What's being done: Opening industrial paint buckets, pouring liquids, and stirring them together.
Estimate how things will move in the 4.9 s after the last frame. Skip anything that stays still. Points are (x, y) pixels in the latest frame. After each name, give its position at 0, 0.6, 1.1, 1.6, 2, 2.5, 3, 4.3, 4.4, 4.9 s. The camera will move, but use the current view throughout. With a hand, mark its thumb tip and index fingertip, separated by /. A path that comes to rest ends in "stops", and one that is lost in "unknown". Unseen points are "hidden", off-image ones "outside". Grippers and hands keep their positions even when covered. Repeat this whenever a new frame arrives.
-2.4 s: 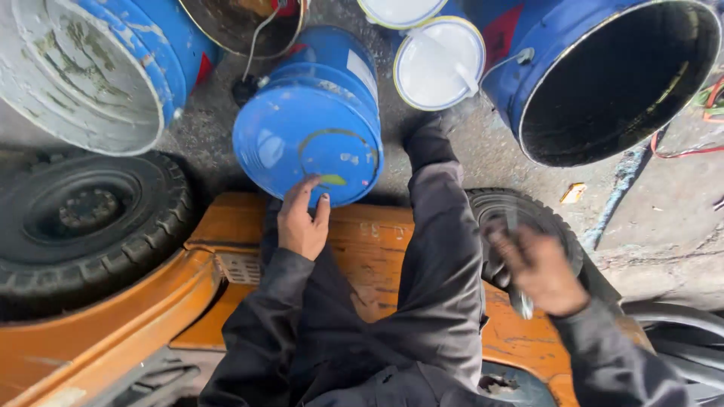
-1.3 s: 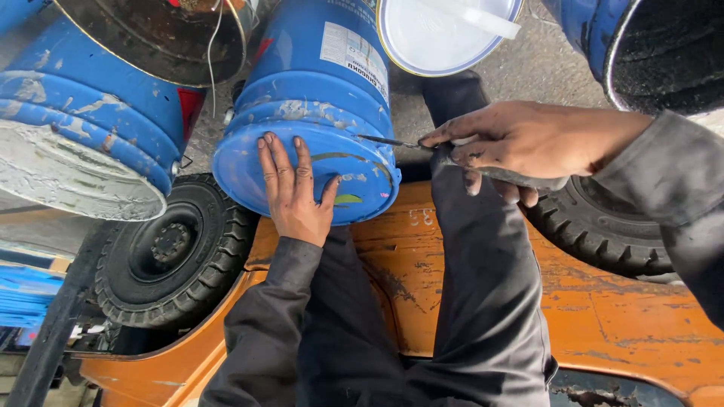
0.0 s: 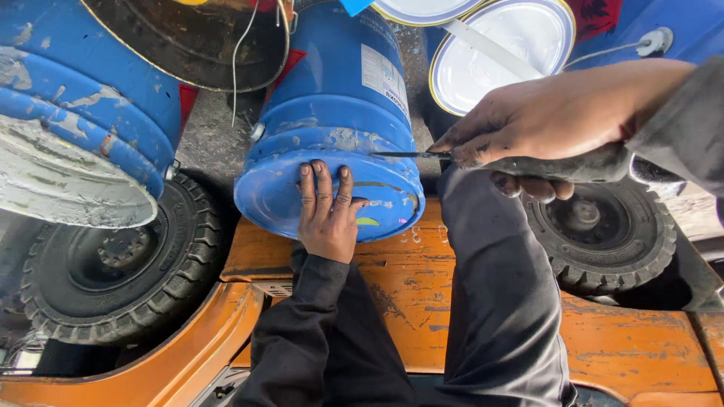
black-handled screwdriver: (481, 159) (488, 132) (474, 121) (392, 234) (416, 159) (409, 113) (392, 170) (190, 162) (170, 147) (218, 92)
left hand: (364, 203)/(349, 171) (364, 202)/(349, 170) (364, 204)/(350, 173) (365, 202)/(354, 169) (363, 202)/(351, 172) (353, 196)/(353, 172) (356, 193)/(351, 167) (210, 186)/(215, 176) (200, 180)/(217, 171) (203, 168)/(228, 165)
right hand: (455, 162)/(439, 157) (458, 134)/(446, 136) (447, 123)/(440, 126) (377, 247)/(391, 212) (411, 179)/(401, 134) (389, 118)/(387, 127) (389, 200)/(383, 174) (171, 176)/(211, 162) (157, 157)/(188, 155) (203, 71)/(224, 76)

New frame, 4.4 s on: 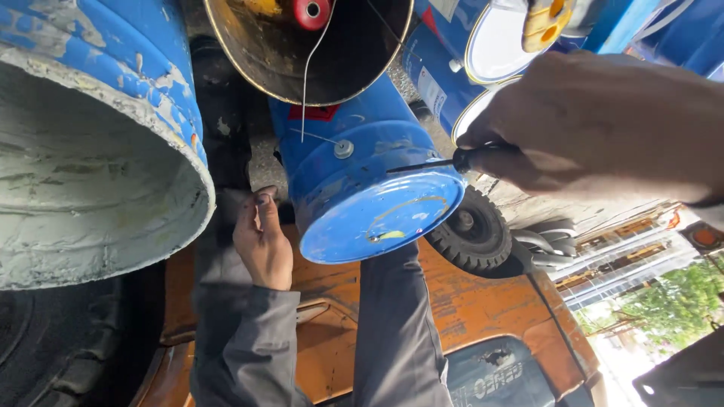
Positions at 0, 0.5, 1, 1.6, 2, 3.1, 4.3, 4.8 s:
black-handled screwdriver: (473, 159) (462, 114) (456, 113) (437, 244) (436, 166) (414, 192) (324, 217) (363, 263)
left hand: (268, 198)/(274, 188) (269, 184)/(283, 181) (271, 177)/(284, 177) (257, 170)/(270, 167) (265, 174)/(273, 167) (257, 182)/(261, 180) (246, 188)/(242, 176) (248, 185)/(239, 169)
right hand: (480, 168)/(503, 167) (463, 95)/(492, 104) (460, 89)/(479, 98) (439, 286)/(446, 249) (440, 188)/(432, 151) (405, 211)/(412, 184) (310, 230)/(329, 212) (384, 301)/(358, 248)

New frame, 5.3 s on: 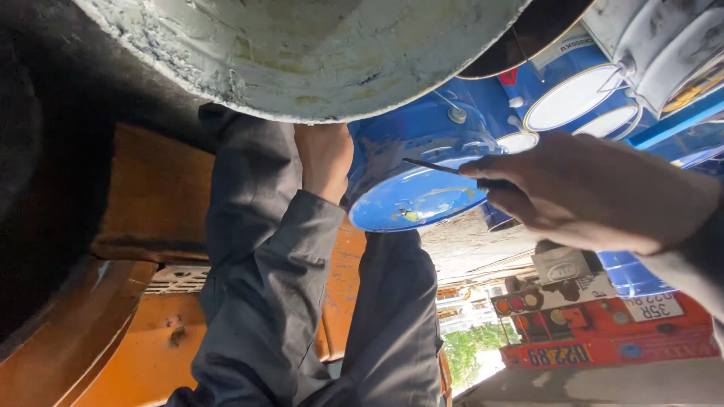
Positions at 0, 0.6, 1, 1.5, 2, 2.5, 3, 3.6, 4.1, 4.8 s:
black-handled screwdriver: (484, 179) (451, 159) (442, 175) (436, 150) (478, 203) (433, 275) (378, 297) (344, 193) (334, 177) (317, 151)
left hand: (344, 100)/(330, 76) (324, 104)/(317, 91) (319, 100)/(316, 90) (321, 94)/(321, 85) (298, 62)/(291, 38) (351, 120)/(355, 127) (358, 245)/(352, 224) (155, 147)/(158, 144) (166, 131)/(162, 134) (121, 123)/(116, 122)
right hand: (490, 202)/(467, 168) (444, 169)/(438, 157) (446, 187)/(430, 174) (435, 160)/(429, 152) (485, 228)/(480, 191) (430, 304)/(417, 284) (378, 313)/(362, 304) (337, 187)/(325, 186) (330, 170)/(319, 166) (319, 136)/(320, 132)

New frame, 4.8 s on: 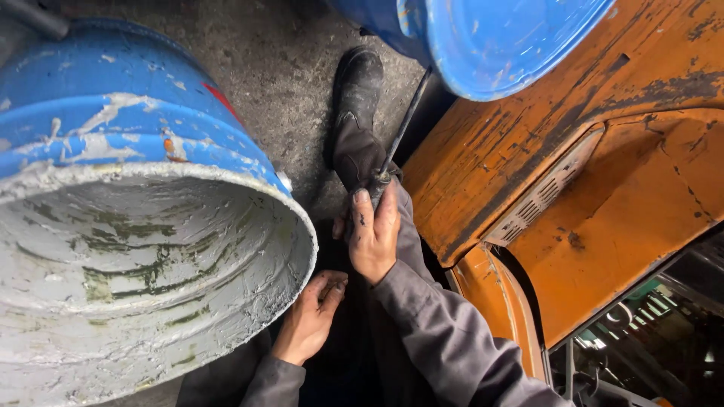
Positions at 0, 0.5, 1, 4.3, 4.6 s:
black-handled screwdriver: (379, 183) (386, 195) (423, 229) (368, 155) (371, 124)
right hand: (360, 191)/(365, 169) (372, 208)/(367, 199) (408, 251)/(413, 245) (358, 161)/(375, 152) (358, 129)/(378, 119)

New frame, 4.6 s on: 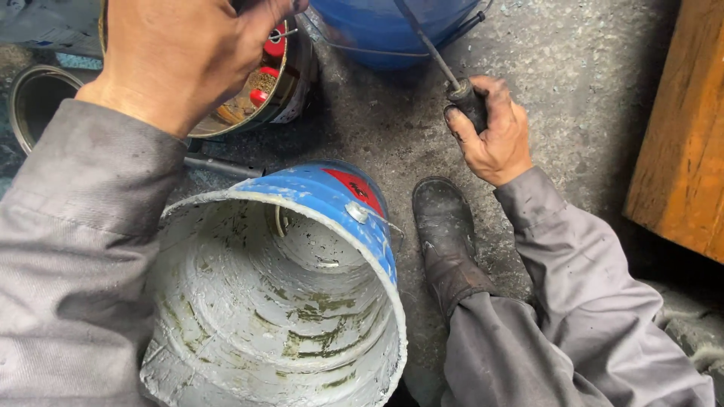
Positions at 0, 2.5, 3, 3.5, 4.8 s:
black-handled screwdriver: (463, 96) (460, 155) (566, 54) hidden (525, 151)
right hand: (451, 112)/(469, 86) (454, 190)/(480, 125) (446, 224)/(460, 193) (553, 165)/(588, 117) (500, 231)/(537, 205)

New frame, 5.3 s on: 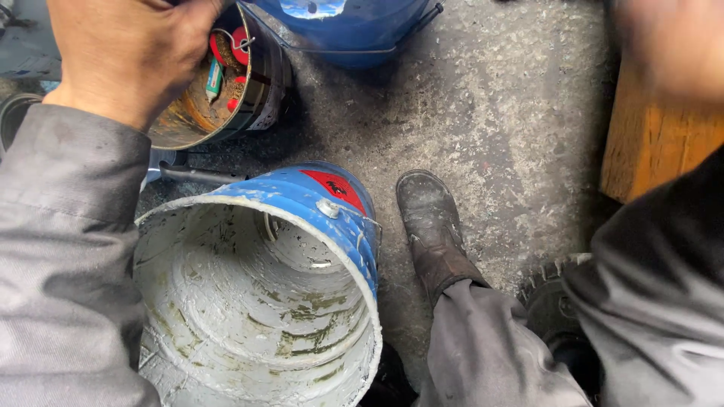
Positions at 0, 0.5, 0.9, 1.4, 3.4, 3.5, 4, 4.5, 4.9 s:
black-handled screwdriver: (529, 113) (572, 78) (607, 49) (609, 65) hidden hidden hidden hidden outside
left hand: (197, 3)/(192, 10) outside outside outside outside outside outside outside outside

